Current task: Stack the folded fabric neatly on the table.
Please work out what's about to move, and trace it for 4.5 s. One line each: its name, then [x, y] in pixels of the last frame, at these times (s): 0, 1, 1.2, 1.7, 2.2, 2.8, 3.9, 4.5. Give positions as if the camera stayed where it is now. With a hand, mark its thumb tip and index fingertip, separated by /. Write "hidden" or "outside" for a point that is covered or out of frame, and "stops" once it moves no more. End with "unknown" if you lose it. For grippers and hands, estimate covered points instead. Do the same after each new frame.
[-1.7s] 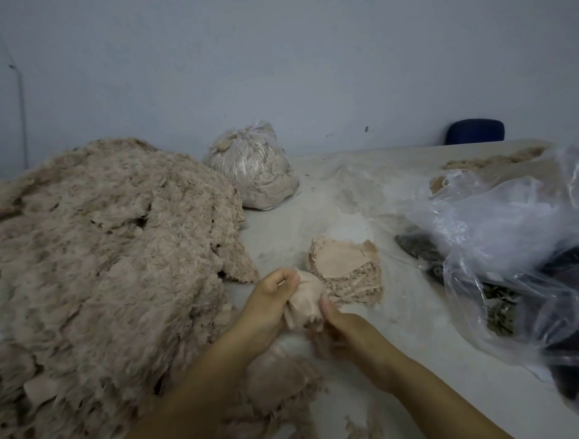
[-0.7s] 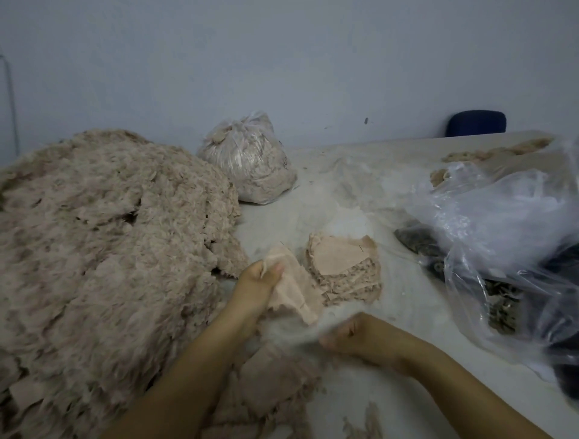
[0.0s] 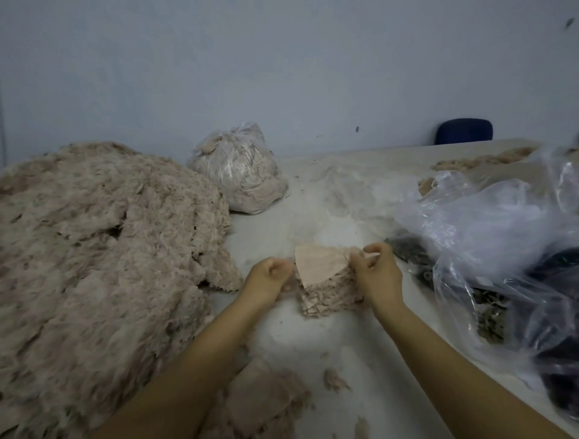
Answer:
beige plush fabric piece: [260, 396] [271, 324] [264, 322] [276, 313] [320, 258] [324, 270] [320, 265] [320, 265]
beige plush fabric piece: hidden hidden hidden hidden hidden hidden [261, 322] [293, 325]
ragged beige fabric offcut strip: hidden [278, 429] [278, 429] [278, 429] [278, 429] [278, 429] [245, 424] [264, 423]
left hand: [295, 263]/[294, 268] [265, 299]/[268, 302] [256, 292]/[260, 293] [267, 277]/[278, 282] [294, 239]/[292, 257] [320, 274]/[315, 265] [235, 335]/[238, 299] [288, 336]/[283, 308]
right hand: [351, 252]/[361, 252] [277, 322]/[289, 337] [279, 348]/[309, 354] [286, 323]/[279, 332] [350, 233]/[358, 241] [329, 276]/[330, 264] [292, 326]/[283, 336] [297, 312]/[289, 312]

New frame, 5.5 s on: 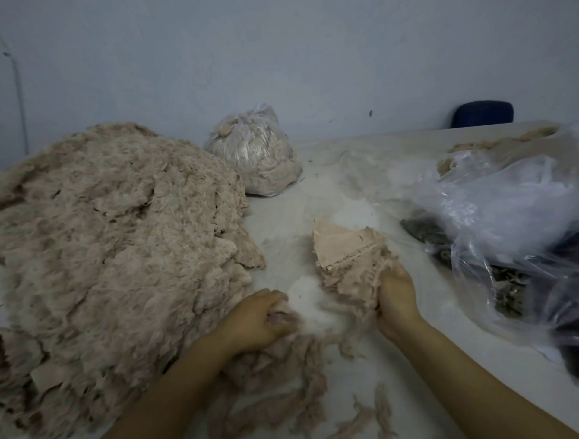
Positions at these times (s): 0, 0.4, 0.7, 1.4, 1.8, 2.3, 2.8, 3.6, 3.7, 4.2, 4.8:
beige plush fabric piece: [360, 279] [329, 319] [327, 309] [320, 288] [306, 288] [319, 262] [340, 239] stops
beige plush fabric piece: hidden hidden hidden hidden hidden hidden hidden [351, 297] [347, 296] [349, 299] [326, 289]
ragged beige fabric offcut strip: [294, 376] [303, 377] [303, 377] [303, 377] [303, 377] [303, 377] [285, 348] [297, 371] [296, 373] [301, 386] [303, 359]
left hand: [296, 316]/[290, 300] [324, 291]/[336, 283] [318, 277]/[320, 276] [314, 260]/[325, 266] [288, 254]/[298, 264] [303, 231]/[316, 240] [306, 311]/[298, 290] [262, 273]/[260, 292] [285, 293]/[263, 307] [272, 287]/[285, 286] [309, 263]/[311, 272]
right hand: [374, 273]/[364, 270] [320, 291]/[330, 303] [320, 286]/[339, 308] [323, 263]/[314, 284] [336, 292]/[344, 309] [331, 257]/[323, 259] [343, 246]/[347, 249] [363, 275]/[344, 283] [356, 273]/[348, 283] [353, 269]/[360, 289] [343, 272]/[353, 288]

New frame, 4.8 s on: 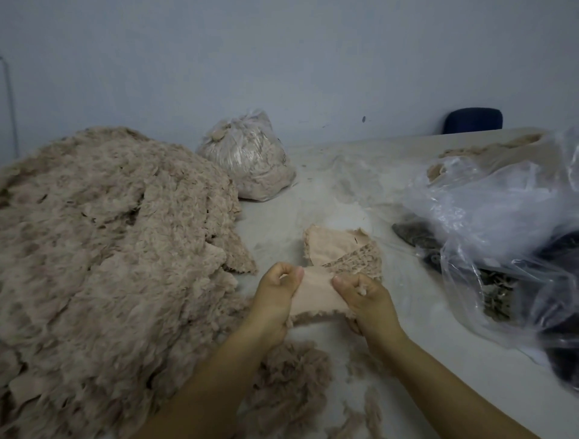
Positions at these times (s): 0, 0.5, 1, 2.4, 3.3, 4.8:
beige plush fabric piece: [317, 293] [314, 277] [333, 239] [326, 244] [333, 235] [338, 243]
ragged beige fabric offcut strip: [291, 385] [291, 385] [291, 385] [291, 385] [291, 385] [281, 373]
left hand: [300, 267]/[302, 276] [308, 251]/[305, 241] [316, 239]/[307, 224] [326, 271]/[330, 287] [316, 221]/[308, 220] [267, 343]/[279, 322]
right hand: [334, 276]/[343, 292] [334, 273]/[320, 293] [349, 226]/[364, 233] [336, 242]/[339, 244] [352, 210]/[353, 222] [285, 342]/[293, 327]

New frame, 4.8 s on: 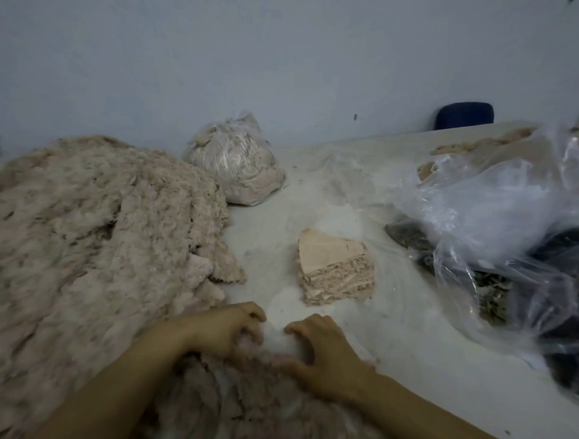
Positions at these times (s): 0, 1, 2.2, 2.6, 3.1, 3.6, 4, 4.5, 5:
beige plush fabric piece: hidden [293, 326] [240, 310] [287, 332] [282, 309] [292, 294] [302, 257] [330, 253] [319, 272]
ragged beige fabric offcut strip: [267, 394] [313, 417] [309, 406] [308, 430] [308, 430] [308, 430] [308, 430] hidden hidden
left hand: [256, 357]/[269, 334] [289, 301]/[292, 308] [258, 269]/[259, 275] [310, 313]/[309, 301] [253, 304]/[279, 301] [280, 269]/[298, 283] [275, 229]/[277, 257] [309, 233]/[302, 248] [303, 259]/[302, 264]
right hand: [274, 357]/[283, 339] [320, 289]/[322, 310] [286, 347]/[280, 345] [303, 278]/[273, 309] [300, 281]/[279, 327] [292, 293]/[295, 272] [327, 234]/[330, 254] [351, 237]/[355, 242] [329, 260]/[323, 258]

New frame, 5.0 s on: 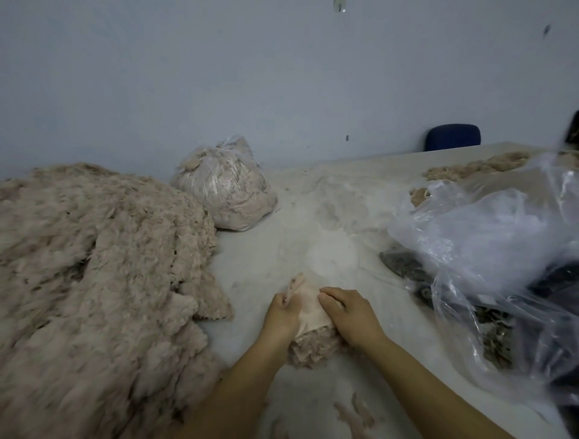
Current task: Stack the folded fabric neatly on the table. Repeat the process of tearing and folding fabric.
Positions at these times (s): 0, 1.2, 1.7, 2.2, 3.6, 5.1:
beige plush fabric piece: [310, 308] [298, 336] [298, 336] [298, 336] [298, 336] hidden
beige plush fabric piece: hidden hidden outside outside outside [280, 384]
left hand: [294, 293]/[293, 297] [225, 394]/[222, 355] [241, 425]/[242, 413] [253, 421]/[254, 398] [224, 378]/[250, 380] [255, 326]/[255, 328]
right hand: [321, 293]/[315, 290] outside [243, 411]/[252, 426] [248, 419]/[256, 406] [267, 392]/[269, 402] [339, 307]/[340, 299]

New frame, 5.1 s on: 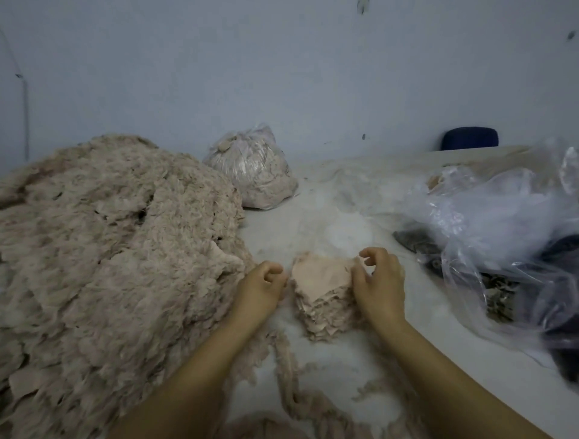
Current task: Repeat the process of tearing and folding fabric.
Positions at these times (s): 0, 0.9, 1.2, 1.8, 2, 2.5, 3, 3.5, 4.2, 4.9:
beige plush fabric piece: hidden [278, 338] [277, 337] [298, 329] [302, 315] [287, 312] [258, 316] [266, 298] [281, 265] [309, 264]
left hand: [284, 274]/[284, 277] [232, 310]/[242, 302] [239, 327]/[253, 312] [253, 345]/[268, 333] [268, 352]/[266, 359] [284, 302]/[291, 313] [249, 281]/[259, 280] [269, 267]/[283, 283] [261, 260]/[270, 267] [306, 268]/[304, 283]
right hand: [358, 263]/[359, 257] [300, 352]/[297, 356] [296, 329]/[302, 344] [317, 303]/[324, 320] [323, 285]/[325, 296] [282, 291]/[284, 276] [274, 317]/[287, 324] [283, 298]/[286, 289] [312, 257]/[315, 269] [311, 256]/[307, 240]

